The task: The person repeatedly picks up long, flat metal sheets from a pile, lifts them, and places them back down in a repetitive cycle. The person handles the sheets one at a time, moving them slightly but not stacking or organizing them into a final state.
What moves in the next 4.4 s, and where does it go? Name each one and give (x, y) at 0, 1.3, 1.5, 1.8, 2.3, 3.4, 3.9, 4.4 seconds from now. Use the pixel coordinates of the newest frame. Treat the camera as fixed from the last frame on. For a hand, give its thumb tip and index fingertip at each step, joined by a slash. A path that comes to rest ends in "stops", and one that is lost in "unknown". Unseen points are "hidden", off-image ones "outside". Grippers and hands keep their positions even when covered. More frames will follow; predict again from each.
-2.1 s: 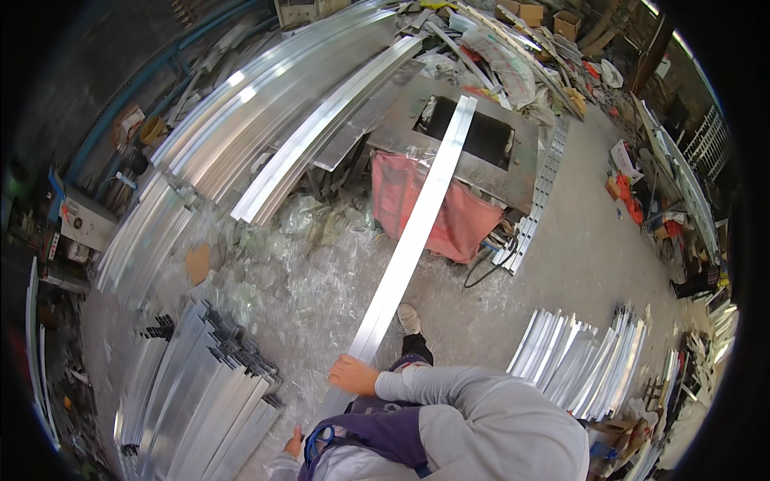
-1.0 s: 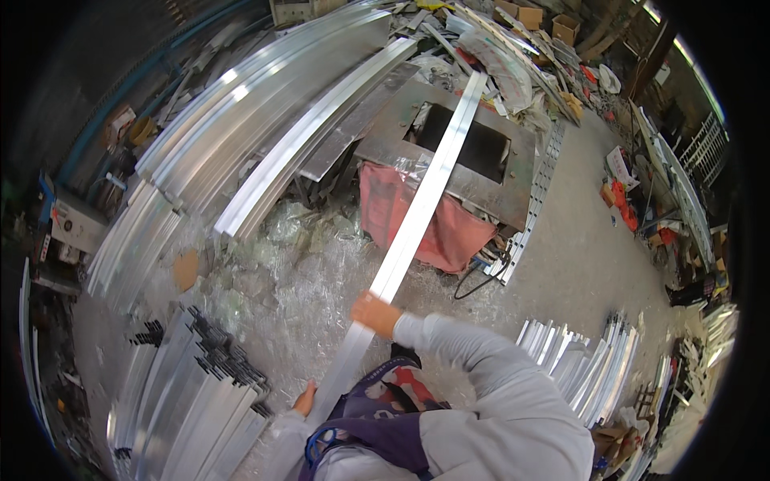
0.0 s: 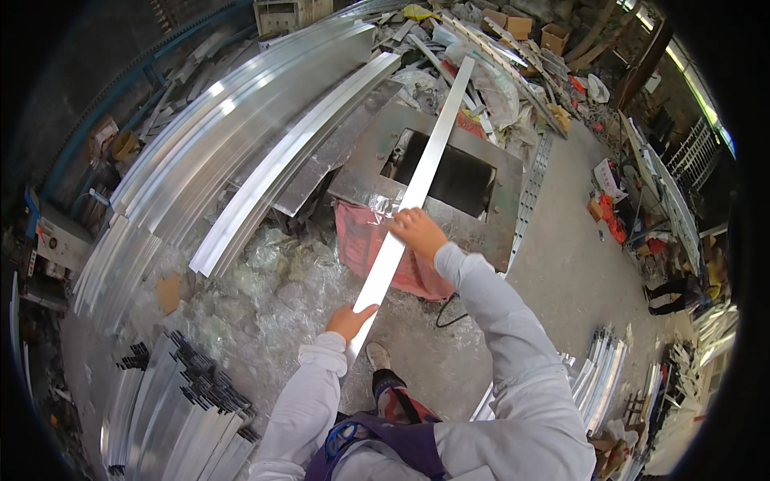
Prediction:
pair of long aluminium profiles: (397, 238) (383, 242) (389, 224) (389, 237) (353, 313) (389, 268) (369, 319) (397, 267)
left hand: (373, 308)/(355, 311) (341, 353)/(323, 350) (365, 290)/(342, 296) (354, 320)/(337, 319) (292, 478)/(287, 475) (330, 385)/(324, 377) (267, 465)/(280, 476) (365, 345)/(349, 341)
right hand: (400, 234)/(389, 224) (370, 263)/(364, 259) (394, 201)/(389, 194) (386, 227)/(384, 223) (302, 436)/(296, 432) (373, 301)/(367, 298) (302, 441)/(295, 438) (396, 253)/(391, 251)

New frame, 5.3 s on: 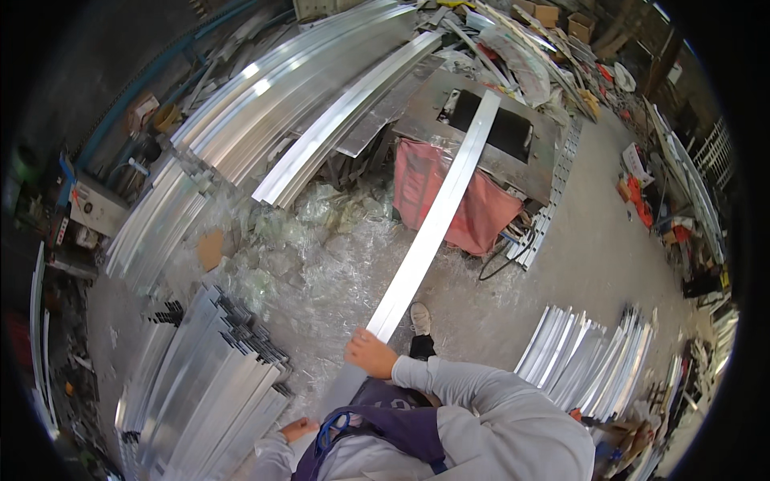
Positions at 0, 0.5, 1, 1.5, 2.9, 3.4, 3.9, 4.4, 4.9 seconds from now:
pair of long aluminium profiles: (416, 262) (431, 215) (459, 187) (435, 241) (466, 215) (451, 269) (473, 193) (466, 166) (445, 243)
left hand: (319, 417)/(317, 419) (387, 300)/(386, 296) (419, 260)/(405, 254) (382, 339)/(374, 329) (422, 315)/(417, 298) (353, 431)/(351, 420) (443, 271)/(430, 256) (450, 211)/(440, 201) (374, 395)/(365, 382)
right hand: (360, 356)/(352, 353) (432, 257)/(439, 234) (442, 229)/(437, 233) (414, 297)/(410, 296) (447, 207)/(446, 187) (388, 343)/(387, 320) (459, 175)/(458, 156) (456, 145)/(457, 128) (398, 287)/(396, 267)

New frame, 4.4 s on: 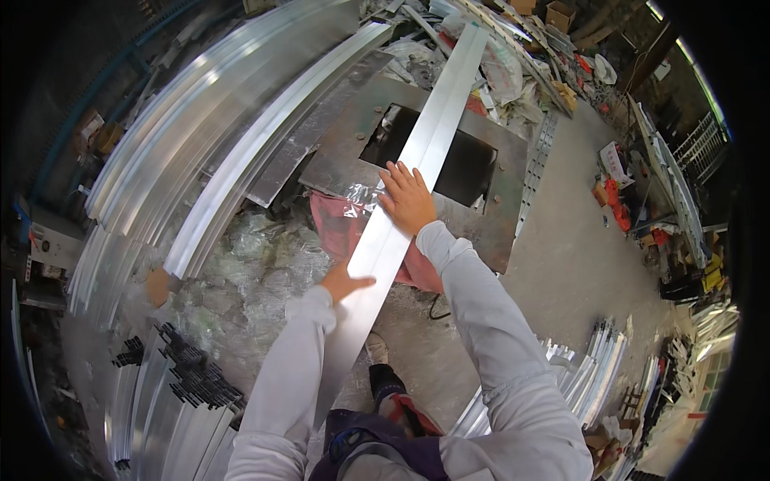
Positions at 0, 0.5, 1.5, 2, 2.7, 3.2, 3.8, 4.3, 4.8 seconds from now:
pair of long aluminium profiles: (397, 222) (371, 317) (393, 205) (367, 273) (322, 346) (270, 244) (249, 184) (277, 141) (290, 134)
left hand: (375, 283)/(366, 262) (310, 457)/(302, 440) (378, 250)/(369, 233) (308, 394)/(299, 371) (244, 462)/(242, 449) (203, 409)/(192, 393) (166, 388)/(149, 369) (171, 321)/(168, 308) (197, 271)/(177, 239)
right hand: (384, 197)/(387, 172) (314, 374)/(311, 353) (385, 158)/(390, 137) (328, 303)/(331, 276) (292, 401)/(293, 386) (241, 297)/(250, 287) (243, 181)/(255, 181) (286, 122)/(298, 125) (319, 108)/(335, 110)

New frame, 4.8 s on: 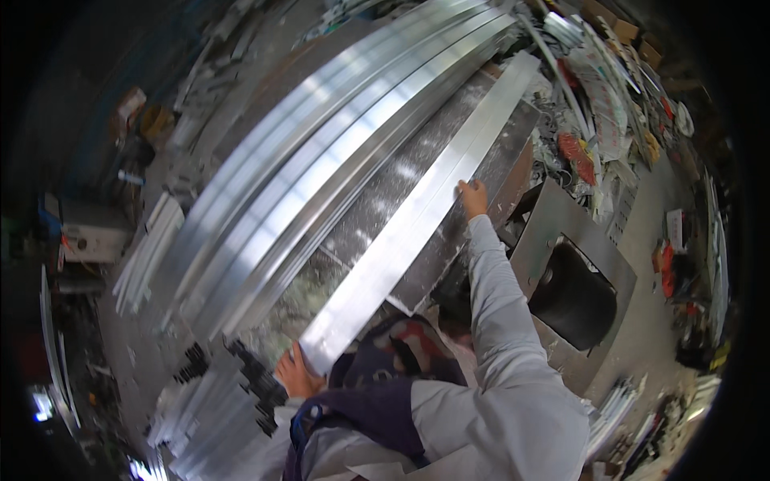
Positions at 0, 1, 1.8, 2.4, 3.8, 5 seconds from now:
pair of long aluminium profiles: (421, 214) (383, 271) (392, 257) (377, 251) stops
pair of long aluminium profiles: hidden hidden hidden (283, 133) (390, 200) (486, 349)
left hand: (319, 374)/(292, 344) (277, 367)/(294, 361) (284, 357)/(290, 357) (199, 276)/(172, 250) (302, 349)/(299, 336) (347, 447)/(345, 427)
right hand: (454, 181)/(467, 180) (369, 315)/(325, 308) (376, 284)/(369, 261) (390, 315)/(386, 300) (376, 226)/(374, 220) (457, 385)/(461, 369)

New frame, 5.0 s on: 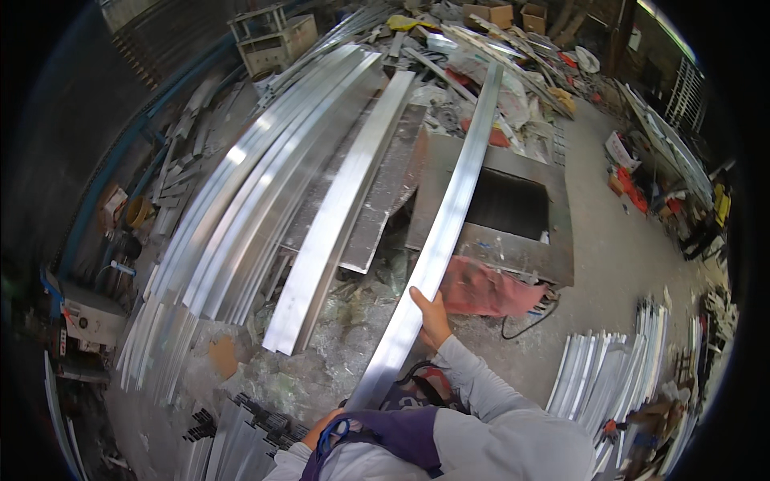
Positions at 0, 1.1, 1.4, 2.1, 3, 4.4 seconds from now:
pair of long aluminium profiles: (433, 262) (477, 327) (457, 365) (494, 293) (469, 356) (482, 299)
left hand: (349, 429)/(344, 412) (442, 452)/(427, 438) outside (473, 398)/(454, 390) outside (455, 404)/(442, 394)
right hand: (412, 290)/(416, 284) (462, 332)/(459, 318) (421, 450)/(418, 438) (486, 280)/(484, 272) (422, 472)/(425, 467) (467, 307)/(472, 300)

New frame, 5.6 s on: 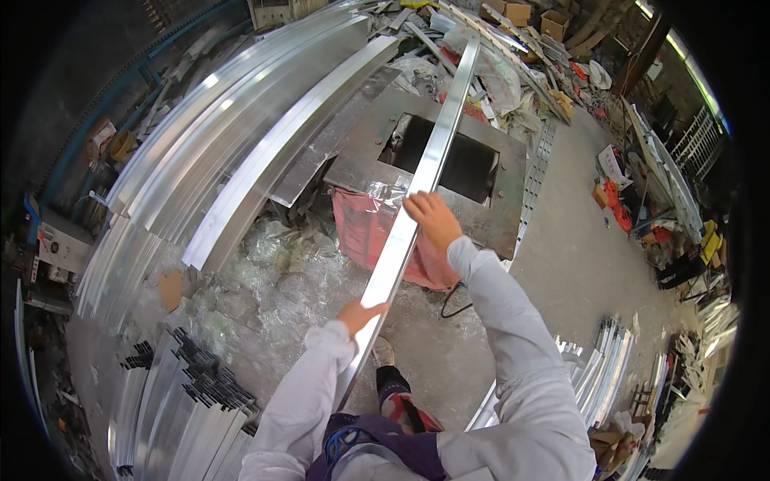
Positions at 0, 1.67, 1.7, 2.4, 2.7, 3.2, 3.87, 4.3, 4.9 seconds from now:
pair of long aluminium profiles: (402, 236) (390, 186) (403, 184) (362, 290) (373, 330) (377, 278) (400, 261) (362, 323) (382, 244)
left hand: (379, 308)/(370, 307) (382, 233)/(361, 239) (384, 228)/(363, 235) (320, 431)/(311, 419) outside (328, 423)/(313, 405) (343, 390)/(335, 375) (270, 474)/(278, 480) (343, 343)/(332, 335)
right hand: (411, 215)/(399, 200) (383, 219)/(373, 195) (386, 216)/(376, 191) (355, 332)/(346, 331) (319, 438)/(304, 433) (360, 311)/(350, 310) (387, 276)/(381, 272) (299, 442)/(296, 438) (375, 231)/(365, 221)

